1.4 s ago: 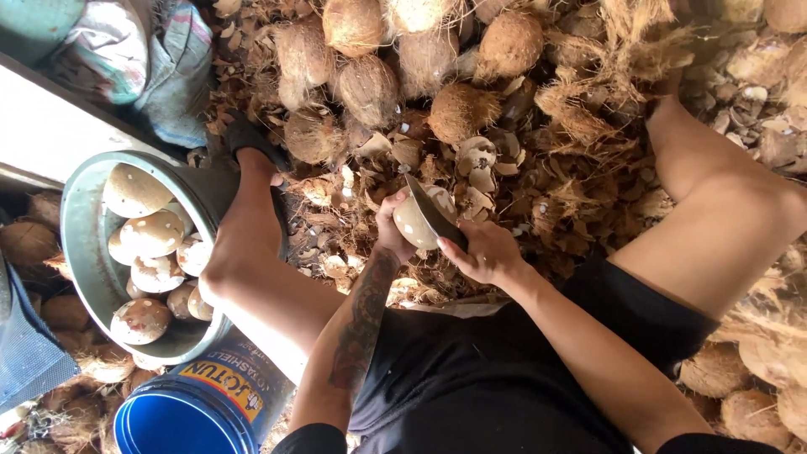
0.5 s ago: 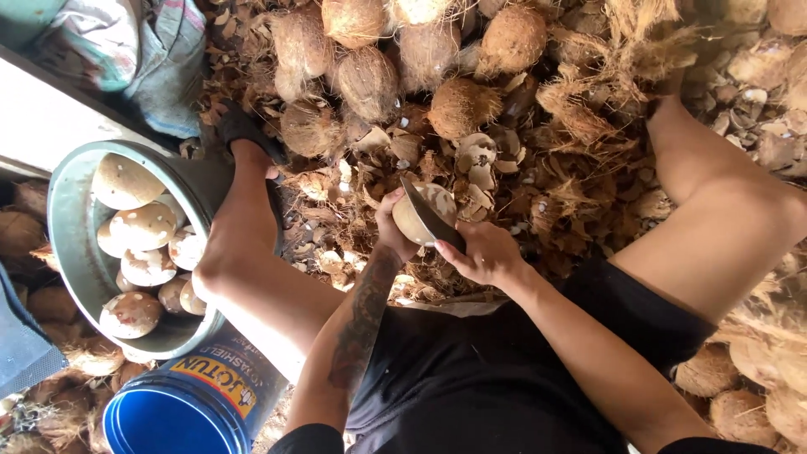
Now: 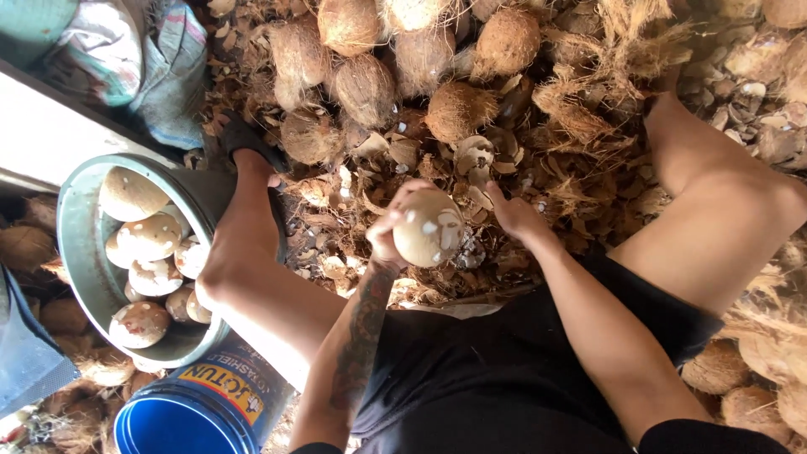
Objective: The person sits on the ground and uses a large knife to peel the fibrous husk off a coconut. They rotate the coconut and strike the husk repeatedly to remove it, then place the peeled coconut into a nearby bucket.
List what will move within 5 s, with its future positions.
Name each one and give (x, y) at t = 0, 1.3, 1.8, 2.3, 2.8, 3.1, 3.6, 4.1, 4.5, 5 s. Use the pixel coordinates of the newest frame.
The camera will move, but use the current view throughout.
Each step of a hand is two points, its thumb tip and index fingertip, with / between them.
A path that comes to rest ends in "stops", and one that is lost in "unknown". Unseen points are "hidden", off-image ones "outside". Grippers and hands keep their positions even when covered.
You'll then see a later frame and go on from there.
pale shelled coconut: (427, 227) (420, 214) (411, 209) (416, 220) (404, 208) (414, 211) (408, 208) (421, 217) (412, 214) (412, 216)
large dark knife: (483, 193) (432, 209) (444, 194) (430, 204) (416, 214) (427, 201) (423, 206) stops
left hand: (405, 214)/(432, 179) (396, 193)/(422, 184) (375, 186)/(414, 170) (396, 202)/(414, 184) (377, 187)/(403, 180) (391, 190)/(414, 181) (376, 183)/(407, 174) (396, 202)/(417, 179) (393, 196)/(408, 191) (385, 196)/(416, 168)
right hand: (488, 179)/(499, 218) (427, 228)/(451, 255) (451, 201)/(467, 239) (440, 200)/(453, 242) (422, 238)/(450, 247) (424, 210)/(443, 235) (423, 222)/(449, 245) (452, 191)/(462, 230) (429, 228)/(445, 247) (478, 192)/(490, 239)

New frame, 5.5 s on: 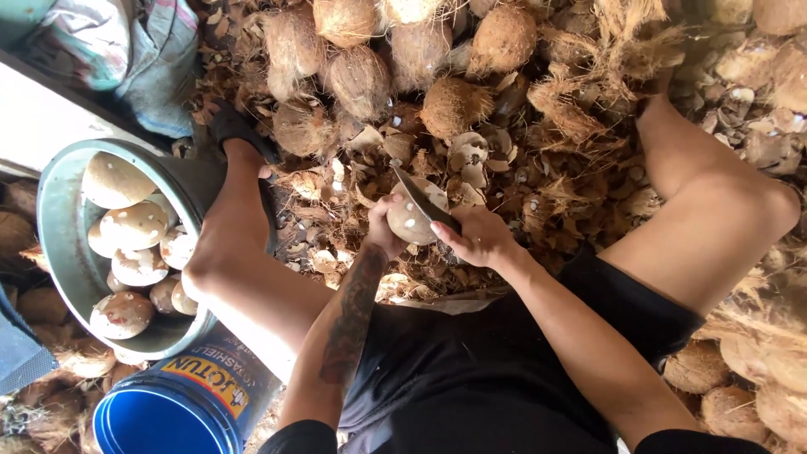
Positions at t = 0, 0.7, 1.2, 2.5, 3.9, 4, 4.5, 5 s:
large dark knife: (422, 202) (453, 178) (465, 179) (446, 200) (431, 229) (427, 222) (451, 194) (436, 209)
left hand: (397, 194)/(421, 188) (388, 184)/(411, 163) (395, 185)/(418, 161) (378, 174)/(410, 170) (373, 172)/(415, 166) (375, 172)/(416, 168) (375, 172)/(423, 179) (378, 171)/(420, 174)
right hand: (430, 220)/(454, 242) (455, 188)/(474, 230) (469, 185)/(481, 228) (446, 231)/(466, 248) (437, 261)/(456, 248) (435, 256)/(456, 247) (444, 230)/(459, 239) (436, 242)/(454, 250)

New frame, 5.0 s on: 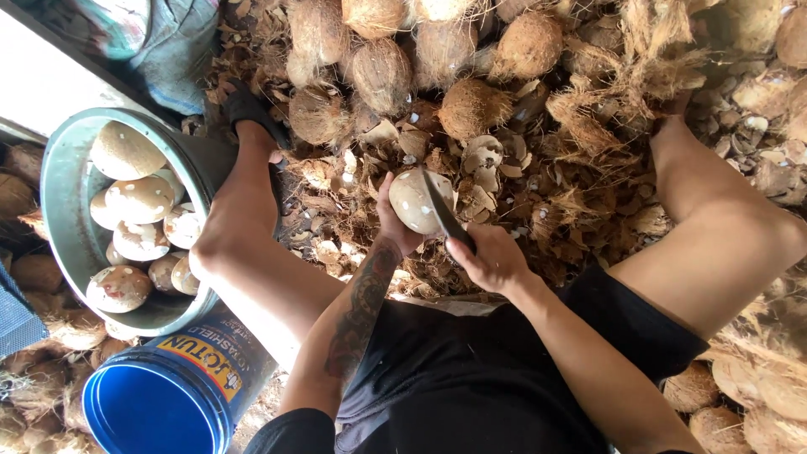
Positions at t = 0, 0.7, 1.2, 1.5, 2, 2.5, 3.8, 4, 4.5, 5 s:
pale shelled coconut: (421, 201) (424, 208) (419, 201) (420, 189) (422, 198) (402, 218) (418, 214) (418, 214) (417, 217) (408, 208)
large dark knife: (445, 212) (448, 212) (459, 204) (473, 196) (480, 202) (479, 192) (445, 225) (442, 232) (444, 221) (443, 217)
left hand: (390, 168)/(430, 175) (401, 173)/(431, 173) (385, 174)/(415, 164) (361, 172)/(407, 158) (381, 173)/(419, 166) (364, 190)/(400, 169) (399, 185)/(413, 189) (395, 183)/(412, 185) (396, 187)/(410, 183) (376, 179)/(405, 172)
right hand: (444, 244)/(460, 254) (453, 233)/(468, 250) (455, 226)/(476, 253) (465, 229)/(482, 250) (473, 218)/(490, 252) (489, 247)/(486, 258) (451, 260)/(459, 267) (449, 264)/(461, 269) (445, 250)/(458, 263) (445, 252)/(458, 261)

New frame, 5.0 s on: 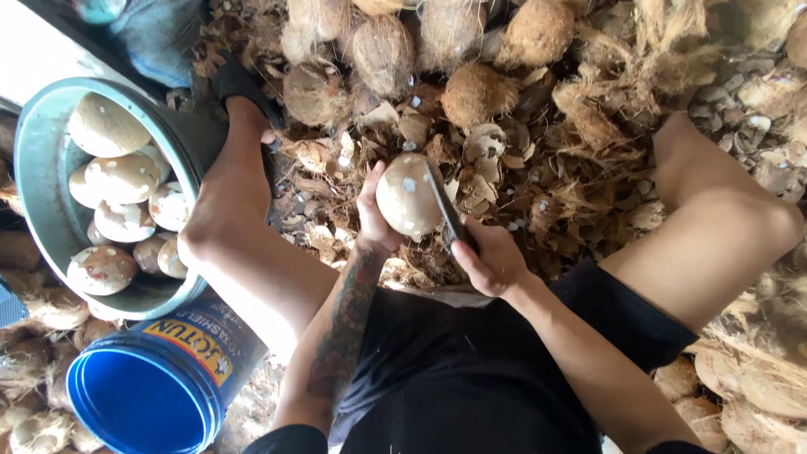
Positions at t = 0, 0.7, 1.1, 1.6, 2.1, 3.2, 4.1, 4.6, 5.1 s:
large dark knife: (446, 207) (463, 197) (443, 215) (447, 205) (432, 220) (447, 203) (476, 166) (494, 234) (494, 234)
right hand: (447, 244)/(458, 254) (455, 233)/(461, 245) (434, 249)/(449, 257) (446, 230)/(456, 251) (435, 254)/(440, 262) (444, 225)/(453, 248) (461, 178)/(486, 177) (507, 158)/(538, 168) (508, 163)/(519, 170)

